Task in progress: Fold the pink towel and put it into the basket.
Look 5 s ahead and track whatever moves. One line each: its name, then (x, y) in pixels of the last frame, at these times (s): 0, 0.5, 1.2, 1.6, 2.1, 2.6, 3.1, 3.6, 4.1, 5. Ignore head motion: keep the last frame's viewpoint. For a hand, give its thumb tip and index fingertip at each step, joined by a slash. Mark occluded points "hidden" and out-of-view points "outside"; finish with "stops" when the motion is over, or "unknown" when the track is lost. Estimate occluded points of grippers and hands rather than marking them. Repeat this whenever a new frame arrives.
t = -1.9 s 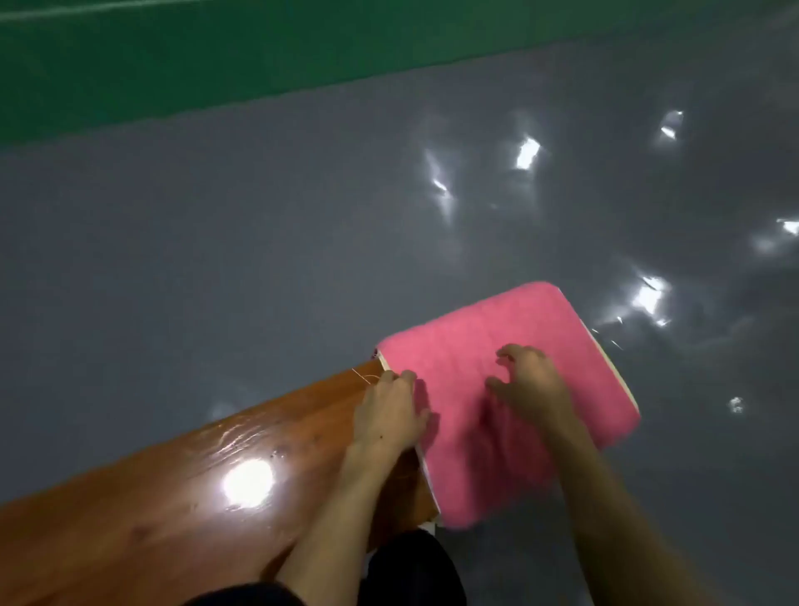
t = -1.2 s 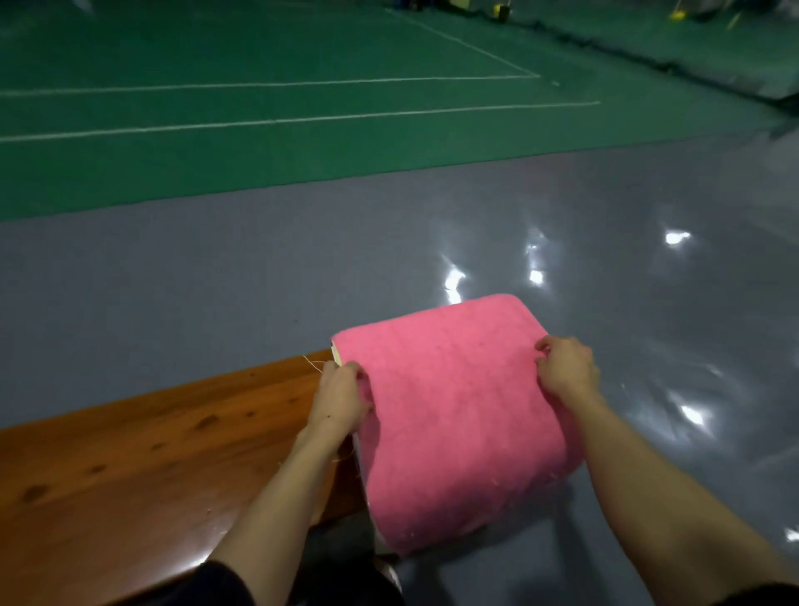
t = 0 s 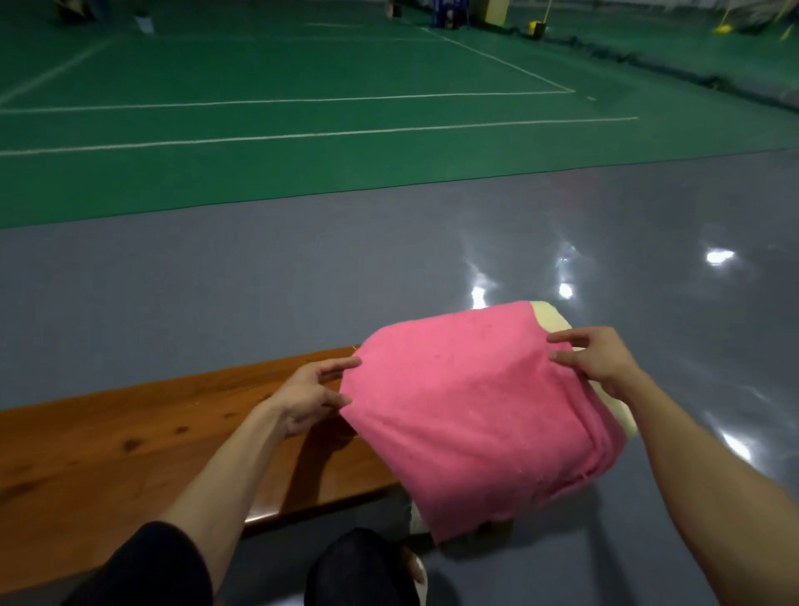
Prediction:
pink towel: (477, 410) (249, 463) (181, 504) (175, 533) (202, 515) (236, 444) (257, 309) (225, 320) (215, 457) (228, 468)
left hand: (345, 410)/(365, 367) (79, 458)/(119, 414) (12, 482)/(13, 452) outside outside (59, 331)/(66, 356) (145, 248)/(135, 247) (106, 328)/(100, 317) (75, 543)/(66, 525) (100, 482)/(114, 453)
right hand: (552, 361)/(547, 342) (346, 412)/(343, 394) (311, 409)/(315, 376) (331, 407)/(329, 368) (343, 356)/(351, 362) (339, 303)/(338, 313) (324, 232)/(326, 225) (333, 305)/(339, 293) (348, 486)/(343, 428) (326, 438)/(339, 401)

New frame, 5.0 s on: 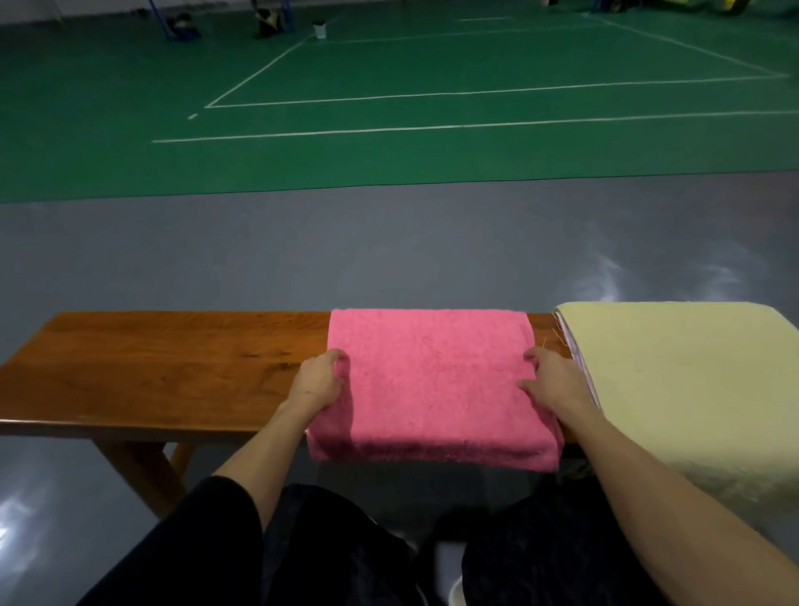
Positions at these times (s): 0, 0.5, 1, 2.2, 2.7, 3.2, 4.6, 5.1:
pink towel: (433, 385) (436, 387) (436, 385) (445, 388) (444, 385) (445, 390) (441, 426) (436, 388)
left hand: (337, 372)/(343, 354) (347, 388)/(345, 368) (355, 313)/(353, 313) (367, 340)/(361, 333) (359, 338)/(349, 335) (353, 346)/(337, 340) (320, 358)/(321, 358) (345, 306)/(352, 305)
right hand: (515, 383)/(526, 354) (522, 392)/(529, 384) (498, 314)/(498, 300) (519, 327)/(527, 329) (513, 321)/(519, 320) (524, 321)/(529, 318) (558, 369)/(565, 363) (509, 304)/(503, 300)

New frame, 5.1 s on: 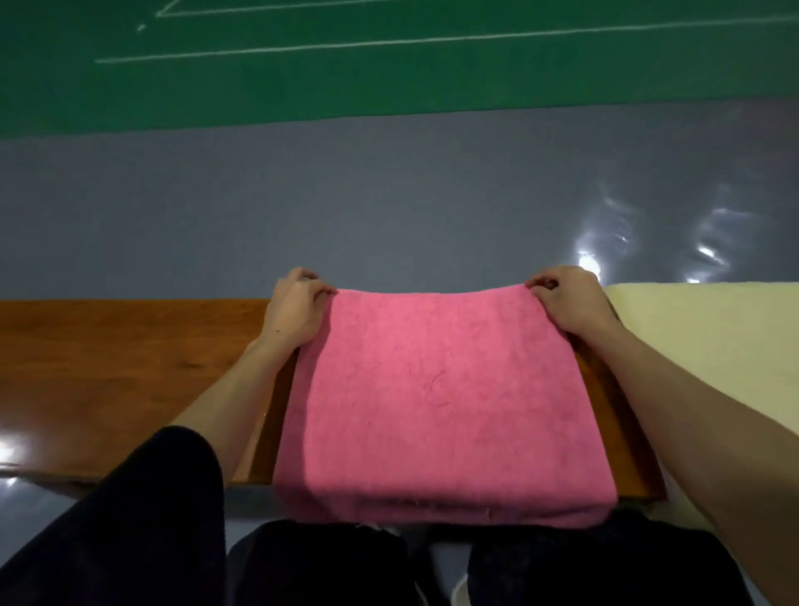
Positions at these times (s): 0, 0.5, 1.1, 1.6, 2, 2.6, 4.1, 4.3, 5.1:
pink towel: (441, 402) (438, 406) (437, 416) (431, 418) (438, 255) (435, 394) (439, 385) (436, 379) (422, 359)
left hand: (319, 294)/(329, 291) (310, 377)/(319, 359) (301, 412)/(313, 383) (289, 374)/(294, 327) (236, 282)/(230, 218) (289, 414)/(289, 384) (319, 342)/(321, 325) (303, 328)/(305, 312) (375, 362)/(365, 318)
right hand: (538, 290)/(530, 284) (568, 380)/(564, 353) (567, 415)/(562, 391) (571, 383)/(570, 336) (626, 269)/(647, 211) (577, 394)/(583, 383) (552, 341)/(553, 323) (555, 315)/(563, 301) (490, 341)/(502, 308)

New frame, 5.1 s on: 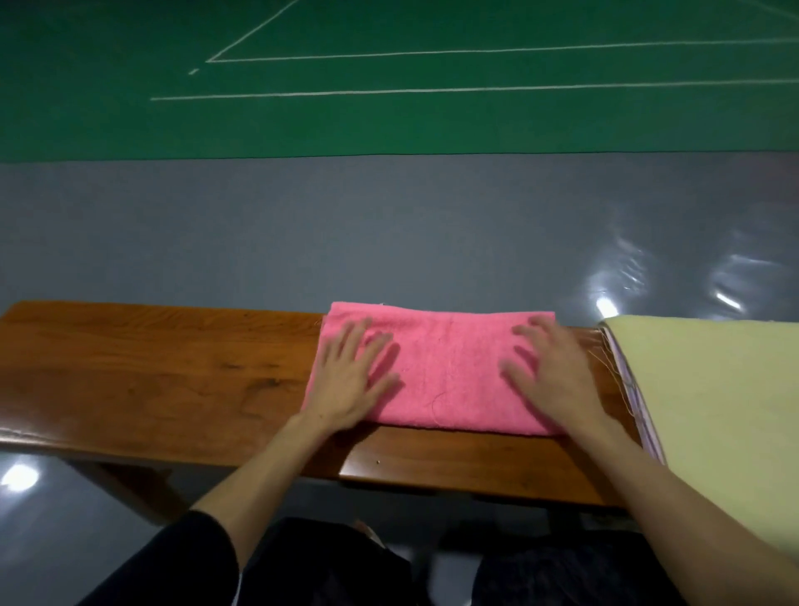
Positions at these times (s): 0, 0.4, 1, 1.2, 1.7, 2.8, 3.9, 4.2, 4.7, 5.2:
pink towel: (439, 370) (438, 412) (473, 423) (475, 418) (461, 418) (455, 381) (466, 385) (465, 385) (469, 369) (474, 405)
left hand: (398, 369)/(390, 331) (396, 453)/(389, 389) (530, 362)/(544, 355) (545, 358)/(569, 353) (504, 336)/(526, 340) (410, 402)/(408, 387) (452, 401)/(435, 338) (409, 331)/(408, 310) (414, 318)/(417, 311) (416, 402)/(419, 401)
right hand: (501, 357)/(513, 328) (497, 454)/(507, 385) (563, 447)/(583, 451) (573, 444)/(585, 452) (574, 444)/(590, 436) (511, 380)/(515, 374) (473, 406)/(488, 338) (511, 340)/(519, 314) (531, 325)/(533, 307) (531, 413)/(540, 394)

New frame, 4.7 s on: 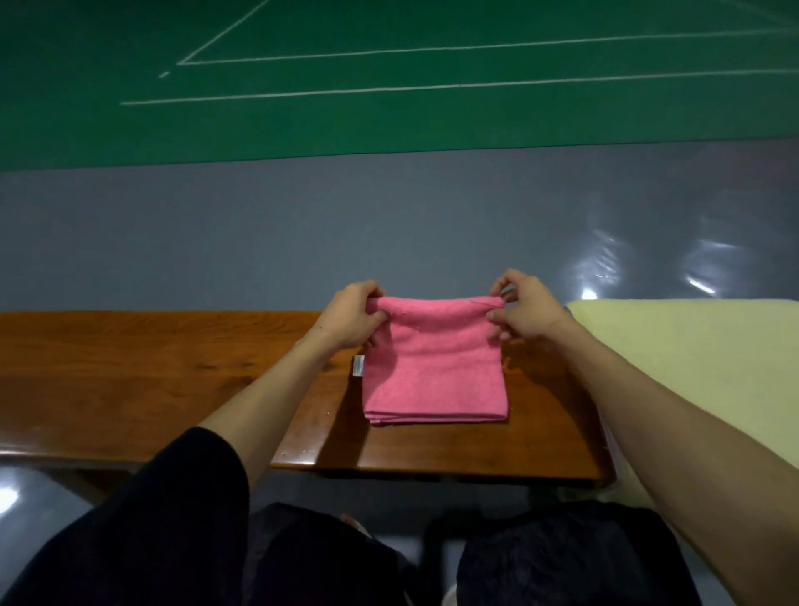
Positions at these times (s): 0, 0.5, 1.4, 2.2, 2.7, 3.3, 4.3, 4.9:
pink towel: (436, 360) (438, 393) (432, 387) (368, 405) outside outside outside outside
left hand: (381, 313)/(384, 306) (383, 393)/(386, 391) (410, 388)/(391, 355) (339, 418)/(314, 377) outside outside outside outside
right hand: (493, 315)/(493, 298) (493, 397)/(500, 379) (473, 383)/(482, 347) (409, 408)/(422, 352) outside/(2, 547) outside outside outside

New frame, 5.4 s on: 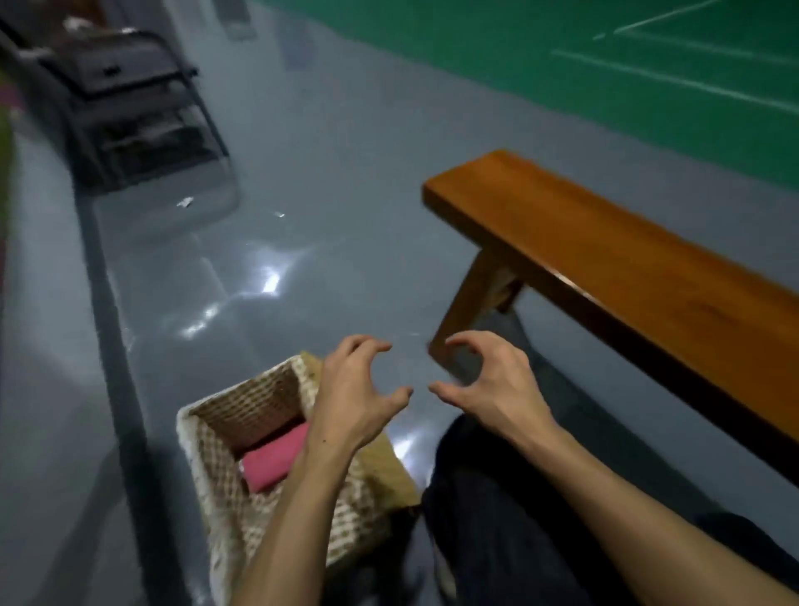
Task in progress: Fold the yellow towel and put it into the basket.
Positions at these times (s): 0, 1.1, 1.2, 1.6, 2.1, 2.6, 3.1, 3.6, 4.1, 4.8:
left hand: (414, 389)/(392, 346) outside outside outside outside outside outside outside outside outside

